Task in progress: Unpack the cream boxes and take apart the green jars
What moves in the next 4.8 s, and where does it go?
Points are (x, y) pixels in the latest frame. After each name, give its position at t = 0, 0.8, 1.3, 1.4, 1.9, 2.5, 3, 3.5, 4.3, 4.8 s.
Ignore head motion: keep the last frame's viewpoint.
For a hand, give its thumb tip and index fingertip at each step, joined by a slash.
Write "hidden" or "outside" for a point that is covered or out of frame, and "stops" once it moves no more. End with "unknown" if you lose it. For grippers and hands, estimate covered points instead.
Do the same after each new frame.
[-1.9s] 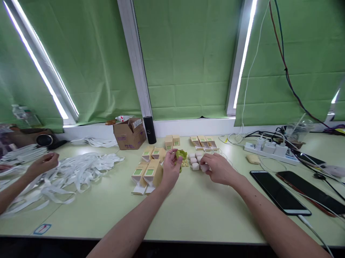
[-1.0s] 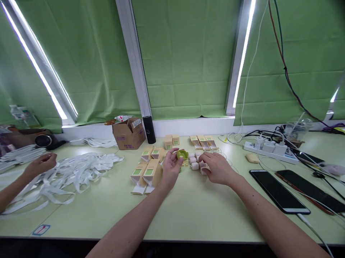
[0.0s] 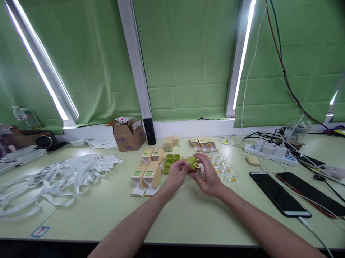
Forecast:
small gold lid ring: (197, 166) (189, 164) (188, 164) (188, 165) (188, 166) (189, 165) hidden hidden hidden hidden
left hand: (190, 164)/(191, 168) (192, 166)/(191, 160) (191, 166)/(191, 163) (191, 166)/(190, 164) (192, 167)/(190, 167) (193, 168)/(190, 163) (195, 169)/(192, 157) (193, 170)/(191, 158) (192, 172)/(195, 162) (192, 169)/(194, 160)
right hand: (193, 173)/(193, 157) (194, 168)/(194, 158) (194, 169)/(194, 158) (194, 169)/(194, 159) (193, 170)/(192, 161) (193, 169)/(193, 158) (196, 170)/(193, 156) (198, 168)/(194, 160) (199, 166)/(194, 168) (199, 165)/(195, 171)

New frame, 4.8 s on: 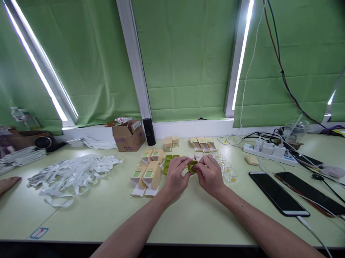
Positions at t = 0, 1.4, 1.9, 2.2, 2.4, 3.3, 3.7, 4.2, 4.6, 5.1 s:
green square jar lid: (192, 167) (174, 154) (174, 152) (176, 154) (175, 154) (176, 175) (177, 178) stops
left hand: (191, 170)/(193, 161) (176, 157)/(172, 151) (174, 153)/(173, 157) (173, 153)/(176, 158) (172, 152)/(176, 157) (176, 178)/(176, 183) (176, 182)/(176, 189) (175, 182)/(176, 185) (165, 160)/(168, 160) (172, 144)/(171, 137)
right hand: (198, 165)/(195, 171) (190, 172)/(189, 174) (188, 181)/(188, 185) (186, 191)/(187, 194) (186, 191)/(187, 194) (186, 191)/(186, 194) (185, 191)/(185, 194) (186, 191)/(186, 194) (186, 193)/(186, 196) (185, 196)/(188, 198)

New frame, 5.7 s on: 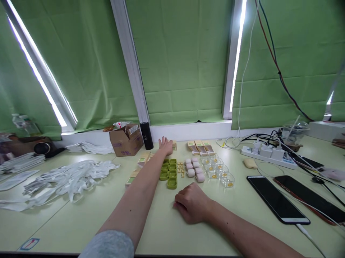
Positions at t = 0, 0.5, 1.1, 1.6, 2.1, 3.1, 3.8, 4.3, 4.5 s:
cream box with green label: (174, 146) (177, 148) (183, 163) (185, 168) (181, 166) (180, 168) (183, 169) stops
left hand: (173, 150)/(172, 143) (178, 148)/(177, 143) (178, 152)/(173, 152) (174, 162)/(172, 158) (182, 167)/(179, 161) (180, 174)/(180, 165) (181, 175)/(183, 166) stops
right hand: (178, 207)/(184, 208) (178, 206)/(184, 208) (186, 174)/(194, 154) (183, 176)/(191, 159) (188, 170)/(192, 157) (190, 173)/(188, 161) stops

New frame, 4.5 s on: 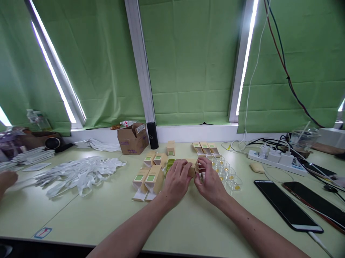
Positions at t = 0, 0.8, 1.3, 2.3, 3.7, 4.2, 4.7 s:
cream box with green label: (191, 168) (191, 166) (193, 168) (188, 166) (188, 162) (178, 154) (181, 158)
green jar with clear base: hidden hidden (189, 169) (188, 166) (202, 165) (194, 190) (194, 191)
left hand: (188, 175)/(192, 166) (187, 174)/(189, 165) (188, 175)/(191, 162) (183, 173)/(185, 156) (181, 169)/(186, 155) (175, 156)/(173, 152) (178, 160)/(180, 155)
right hand: (198, 175)/(198, 160) (205, 165)/(208, 154) (213, 167)/(204, 159) (203, 169)/(199, 168) (207, 159)/(208, 163) (196, 182)/(196, 183) (193, 179)/(195, 181)

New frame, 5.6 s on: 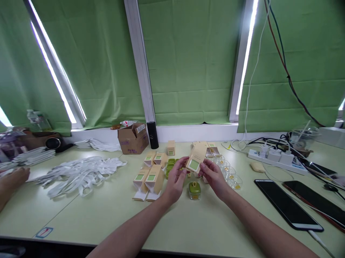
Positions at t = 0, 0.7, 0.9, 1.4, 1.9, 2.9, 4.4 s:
left hand: (187, 168)/(188, 159) (191, 170)/(189, 159) (190, 170)/(188, 159) (190, 170)/(187, 160) (188, 171)/(186, 160) (190, 173)/(187, 160) (180, 162)/(183, 159)
right hand: (201, 164)/(197, 162) (198, 165)/(197, 162) (198, 165)/(197, 162) (196, 168)/(196, 162) (195, 168)/(196, 162) (198, 165)/(196, 161) (201, 161)/(198, 164)

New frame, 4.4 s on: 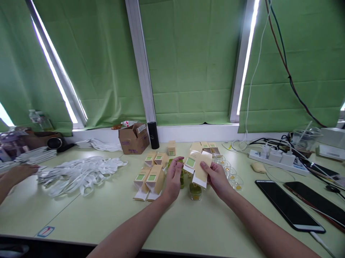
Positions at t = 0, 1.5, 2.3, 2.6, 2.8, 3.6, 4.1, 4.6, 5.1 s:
cream box with green label: (197, 163) (184, 139) (191, 149) stops
green jar with clear base: (196, 191) (196, 191) (196, 191) (196, 191) (196, 191) (196, 191) (194, 170) (196, 168) (193, 168)
left hand: (181, 162)/(184, 159) (178, 146)/(176, 147) (191, 148)/(188, 147) (190, 146)/(187, 145) (191, 144)/(187, 143) (191, 191)/(197, 172) (195, 171)/(192, 166) (186, 161)/(189, 168) (194, 169)/(192, 165)
right hand: (201, 162)/(198, 165) (197, 169)/(197, 171) (197, 169)/(196, 171) (195, 171)/(194, 172) (196, 171)/(194, 172) (204, 161)/(203, 164) (200, 165)/(198, 163) (202, 163)/(198, 166) (195, 169)/(198, 162)

